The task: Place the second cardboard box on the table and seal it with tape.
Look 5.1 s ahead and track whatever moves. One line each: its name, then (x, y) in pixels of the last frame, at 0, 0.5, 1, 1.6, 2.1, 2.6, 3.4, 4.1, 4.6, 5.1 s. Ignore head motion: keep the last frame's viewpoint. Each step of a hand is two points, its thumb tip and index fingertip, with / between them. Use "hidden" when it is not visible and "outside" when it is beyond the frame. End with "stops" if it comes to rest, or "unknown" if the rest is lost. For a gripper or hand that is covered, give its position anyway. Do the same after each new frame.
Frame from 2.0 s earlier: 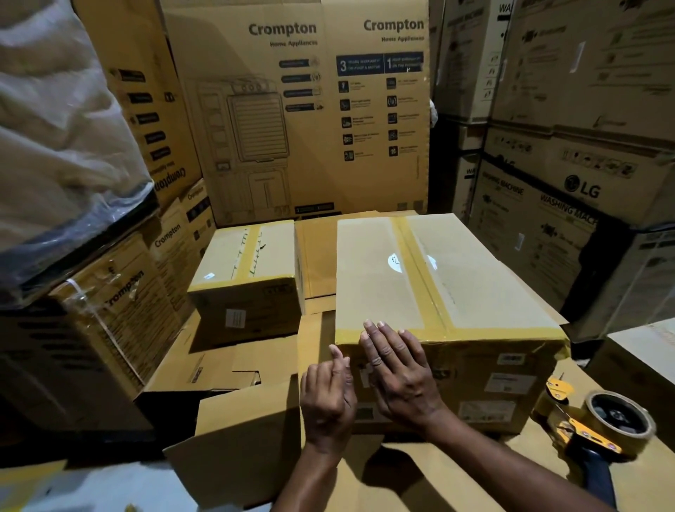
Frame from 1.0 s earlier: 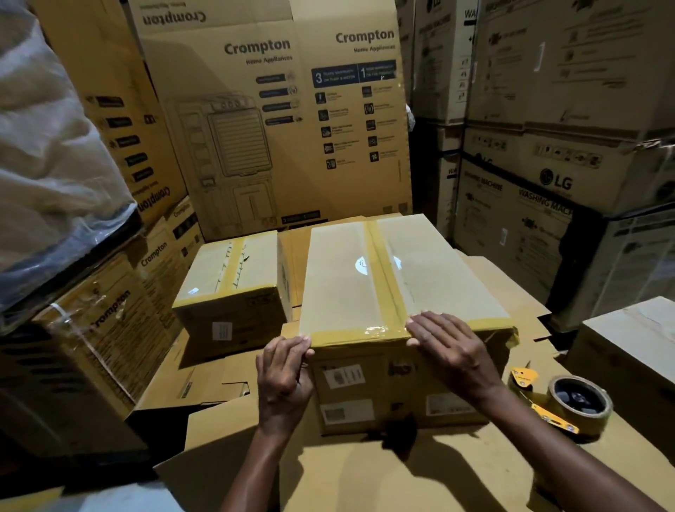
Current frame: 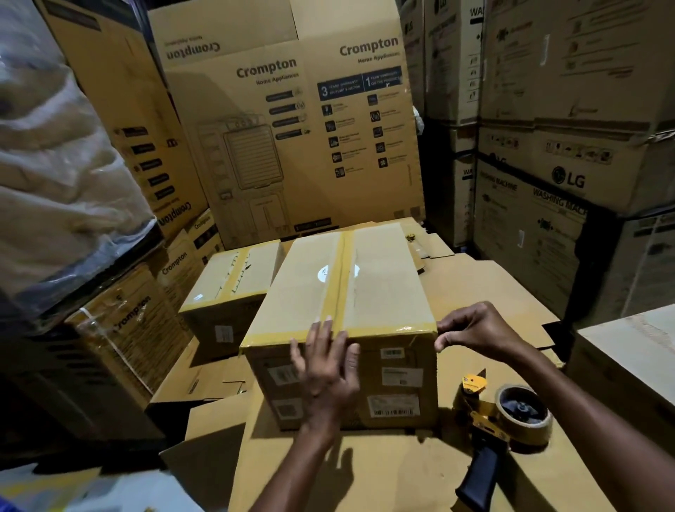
large Happilo cardboard box with yellow tape: (343, 322) (334, 323) (306, 329) (303, 324) (315, 319) (320, 314) (342, 320) (335, 320) (336, 319) (340, 319)
left hand: (356, 346)/(349, 332) (447, 332)/(415, 327) (296, 366)/(284, 353) (214, 378)/(209, 345) (339, 354)/(312, 307) (387, 355)/(365, 327) (265, 368)/(263, 325) (325, 330)/(301, 334) (330, 337)/(303, 333) (338, 364)/(302, 335)
right hand: (437, 344)/(438, 335) (429, 328)/(417, 299) (347, 317)/(348, 302) (371, 273)/(402, 272) (387, 310)/(401, 334) (382, 312)/(394, 332) (378, 296)/(402, 294) (380, 312)/(394, 301) (395, 334)/(400, 307) (485, 400)/(502, 388)

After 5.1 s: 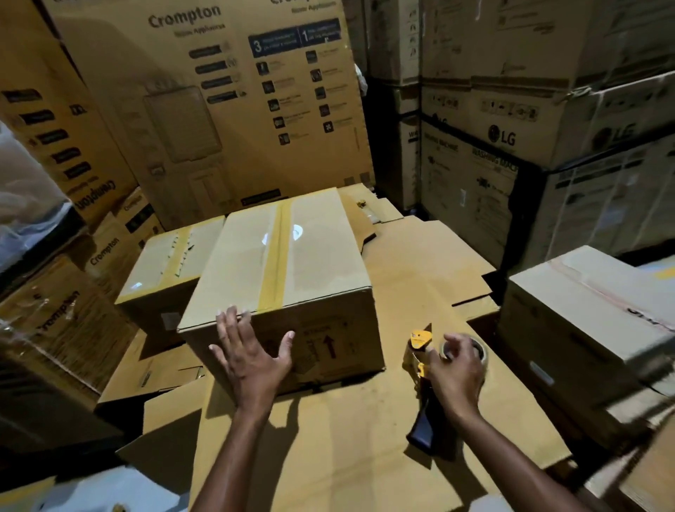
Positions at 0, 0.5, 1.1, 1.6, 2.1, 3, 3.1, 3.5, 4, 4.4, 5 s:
yellow and black tape dispenser: (432, 380) (435, 375) (453, 347) (461, 284) (377, 243) (215, 244) (209, 250) (201, 267) (203, 282) (211, 287) (210, 289)
left hand: (288, 337)/(247, 313) (291, 343)/(246, 315) (374, 294)/(337, 278) (372, 293)/(352, 288) (322, 282)/(304, 263) (187, 275)/(203, 283) (183, 285)/(189, 285) (168, 291)/(170, 291) (167, 302)/(168, 309) (172, 308)/(173, 315) (171, 336)/(167, 302)
right hand: (429, 351)/(443, 338) (407, 391)/(411, 401) (425, 348)/(438, 357) (427, 297)/(451, 311) (359, 271)/(383, 279) (221, 278)/(234, 277) (216, 282)/(229, 282) (213, 295)/(226, 300) (223, 304)/(237, 306) (235, 308)/(244, 309) (233, 310)/(243, 311)

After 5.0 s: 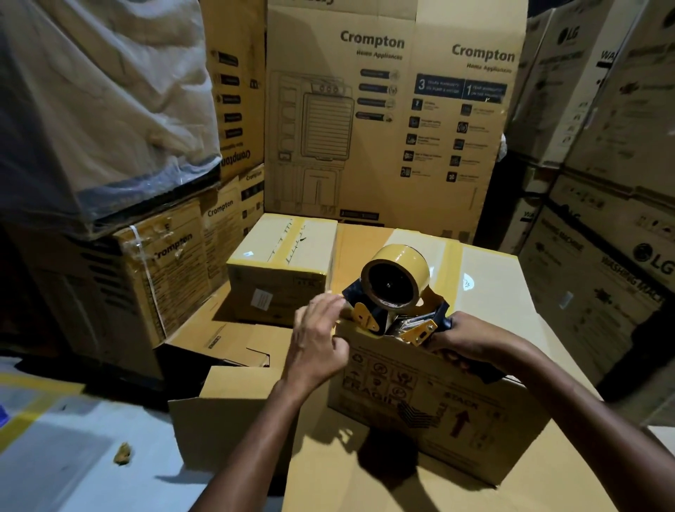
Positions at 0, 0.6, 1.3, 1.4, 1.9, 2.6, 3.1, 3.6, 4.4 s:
large Happilo cardboard box with yellow tape: (435, 354) (438, 351) (444, 346) (441, 345) (443, 343) (463, 347) (476, 346) stops
yellow and black tape dispenser: (401, 310) (426, 320) (493, 340) (494, 339) (597, 383) (615, 401) (642, 453) (638, 490) outside
left hand: (336, 338)/(344, 302) (341, 342)/(347, 319) (401, 377)/(415, 349) (401, 374)/(414, 348) (401, 377)/(414, 348) (482, 406)/(493, 378) (485, 402)/(486, 372) (480, 405)/(487, 370) (482, 408)/(489, 371)
right hand: (423, 345)/(436, 352) (454, 355)/(472, 361) (527, 384)/(546, 391) (526, 384)/(543, 391) (629, 432)/(655, 446) (638, 451)/(654, 469) outside outside (604, 507)/outside

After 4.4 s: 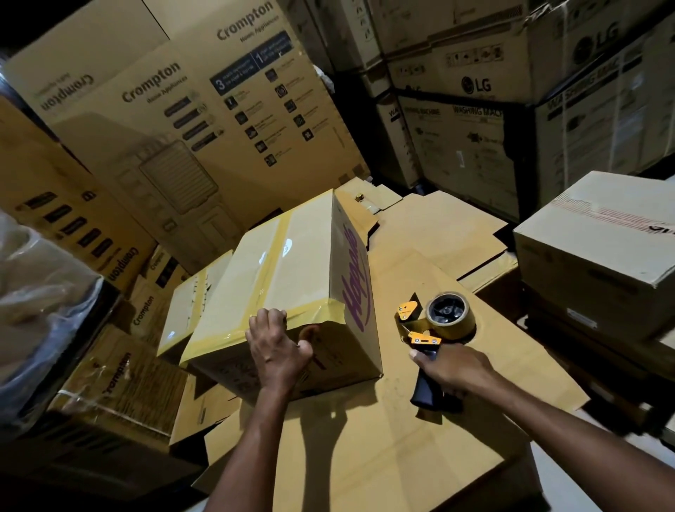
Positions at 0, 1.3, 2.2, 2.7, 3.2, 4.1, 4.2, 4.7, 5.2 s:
large Happilo cardboard box with yellow tape: (285, 299) (272, 303) (274, 304) (267, 304) (253, 313) (252, 316) stops
left hand: (302, 345)/(284, 320) (303, 325)/(284, 321) (316, 307)/(285, 320) (326, 315)/(284, 325) (283, 338)/(263, 324) (242, 343)/(237, 327) (246, 349)/(236, 329) (270, 360)/(248, 333) (189, 365)/(169, 361)
right hand: (413, 346)/(443, 383) (333, 294)/(348, 301) (333, 319)/(344, 316) (330, 309)/(341, 311) (312, 316)/(321, 286) (284, 371)/(260, 341) (263, 350)/(247, 318) (267, 346)/(257, 314) (263, 346)/(256, 315)

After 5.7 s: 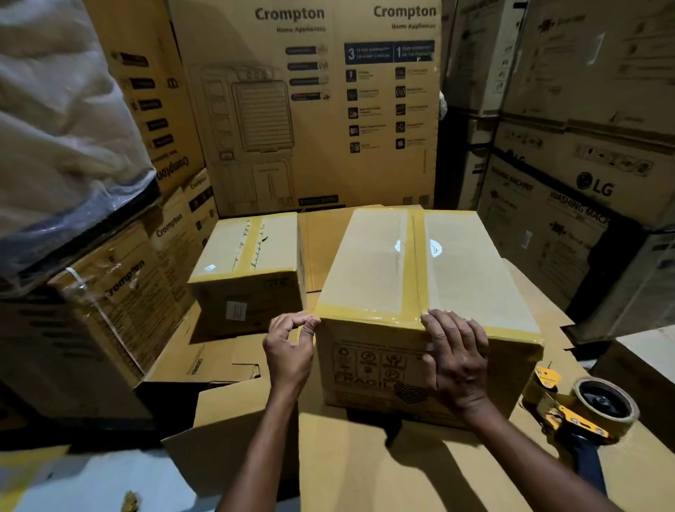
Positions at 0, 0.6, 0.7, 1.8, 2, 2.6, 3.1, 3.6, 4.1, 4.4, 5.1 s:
large Happilo cardboard box with yellow tape: (422, 315) (419, 314) (419, 313) (408, 313) (412, 313) (409, 313) (409, 288) (398, 275) (302, 190) (270, 171) (266, 224)
left hand: (314, 322)/(311, 318) (343, 328)/(326, 318) (343, 329)/(330, 319) (342, 303)/(341, 309) (343, 296)/(335, 299) (349, 313)/(335, 320) (332, 388)/(326, 342) (295, 442)/(275, 369) (131, 278)/(133, 241) (121, 230)/(113, 207) (178, 212)/(169, 207)
right hand: (429, 346)/(431, 309) (427, 344)/(429, 310) (428, 344)/(430, 308) (505, 325)/(507, 315) (514, 322)/(539, 308) (507, 336)/(506, 339) (520, 399)/(537, 377) (476, 450)/(524, 377) (270, 275)/(311, 240) (231, 222)/(272, 197) (249, 196)/(266, 191)

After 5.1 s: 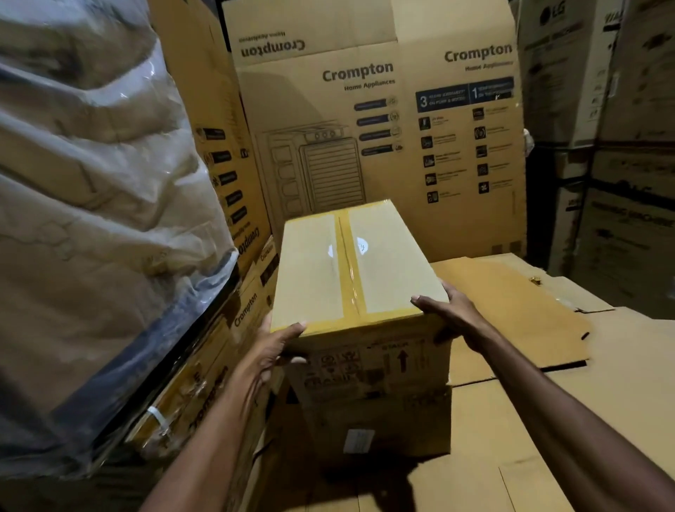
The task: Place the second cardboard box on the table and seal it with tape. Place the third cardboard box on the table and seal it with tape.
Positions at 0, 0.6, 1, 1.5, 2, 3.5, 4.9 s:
left hand: (308, 326)/(285, 312) (304, 319)/(271, 345) (408, 443)/(387, 424) outside unknown
right hand: (414, 295)/(426, 281) (421, 293)/(431, 301) (518, 446)/(543, 426) outside unknown

